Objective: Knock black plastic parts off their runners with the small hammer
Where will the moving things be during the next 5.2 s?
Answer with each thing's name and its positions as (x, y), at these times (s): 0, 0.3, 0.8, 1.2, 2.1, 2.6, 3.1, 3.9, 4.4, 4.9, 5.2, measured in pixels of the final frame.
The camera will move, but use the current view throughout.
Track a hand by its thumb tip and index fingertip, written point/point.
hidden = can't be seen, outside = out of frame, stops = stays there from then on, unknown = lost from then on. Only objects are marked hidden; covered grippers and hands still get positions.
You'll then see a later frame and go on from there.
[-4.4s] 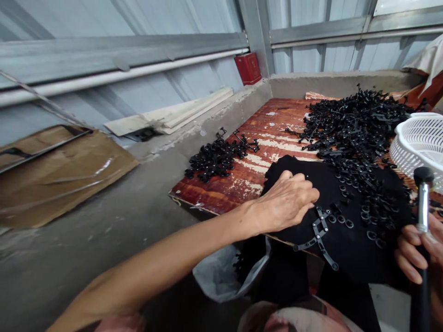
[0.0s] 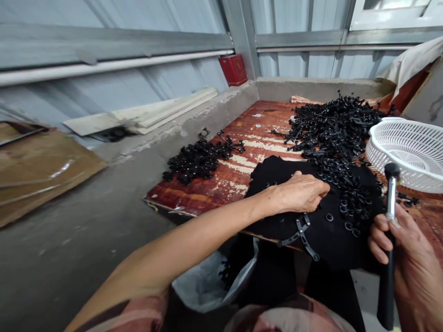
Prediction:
small hammer with black and yellow head: (390, 231) (391, 230) (390, 227) (389, 228) (389, 227) (389, 226) (390, 225) (390, 230) (426, 263) (385, 227) (362, 249)
black plastic scissor linkage: (302, 233) (302, 233) (302, 233) (302, 233) (302, 233) (302, 233) (302, 233) (307, 245) (316, 255) (325, 226) (328, 258)
left hand: (315, 197)/(316, 203) (308, 196)/(312, 202) (291, 180)/(298, 185) (312, 202)/(318, 203) (298, 189)/(303, 192) (300, 195)/(299, 201) (291, 201)/(291, 205) (307, 222)/(302, 219) (312, 231)/(317, 223) (309, 233)/(320, 216) (323, 269)/(331, 252)
right hand: (387, 220)/(388, 206) (387, 220)/(388, 208) (386, 222)/(387, 212) (386, 219)/(385, 209) (384, 222)/(386, 211) (386, 222)/(388, 213) (383, 223)/(387, 215) (387, 219)/(390, 206) (429, 251)/(430, 238) (385, 214)/(376, 201) (353, 242)/(346, 237)

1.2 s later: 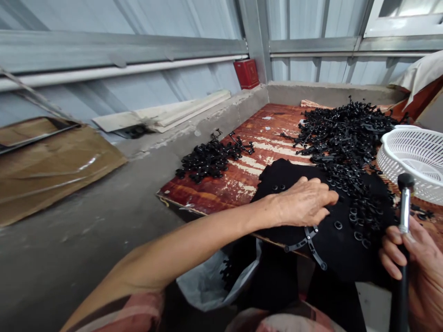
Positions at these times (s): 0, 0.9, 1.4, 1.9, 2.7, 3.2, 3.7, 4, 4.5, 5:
small hammer with black and yellow head: (404, 242) (404, 241) (403, 240) (404, 239) (405, 244) outside (400, 241) (374, 262) (350, 265) (311, 275)
black plastic scissor linkage: (309, 239) (309, 239) (309, 239) (309, 239) (314, 253) (323, 263) (333, 234) (336, 268) (308, 284) (281, 273)
left hand: (321, 208)/(327, 210) (307, 194)/(312, 197) (308, 200)/(307, 206) (300, 206)/(299, 210) (316, 229)/(310, 225) (320, 238)/(325, 230) (317, 240)/(329, 223) (332, 279)/(341, 262) unknown
right hand: (400, 232)/(399, 221) (398, 235)/(400, 224) (400, 236)/(402, 225) (397, 236)/(401, 228) (402, 233)/(405, 219) outside (400, 227)/(390, 212) (365, 254)/(356, 247) (327, 255)/(322, 259) (292, 278)/(293, 261)

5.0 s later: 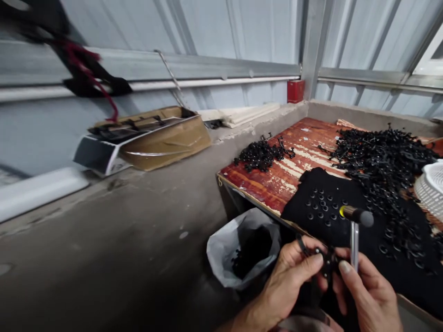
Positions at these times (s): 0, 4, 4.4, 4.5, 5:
small hammer with black and yellow head: (354, 266) hidden (335, 239) (335, 238) (359, 240)
black plastic scissor linkage: (323, 260) (300, 215) stops
left hand: (325, 257)/(325, 256) (305, 213)/(297, 210) (305, 213)/(298, 210) (304, 215)/(298, 210) (304, 218)/(295, 209)

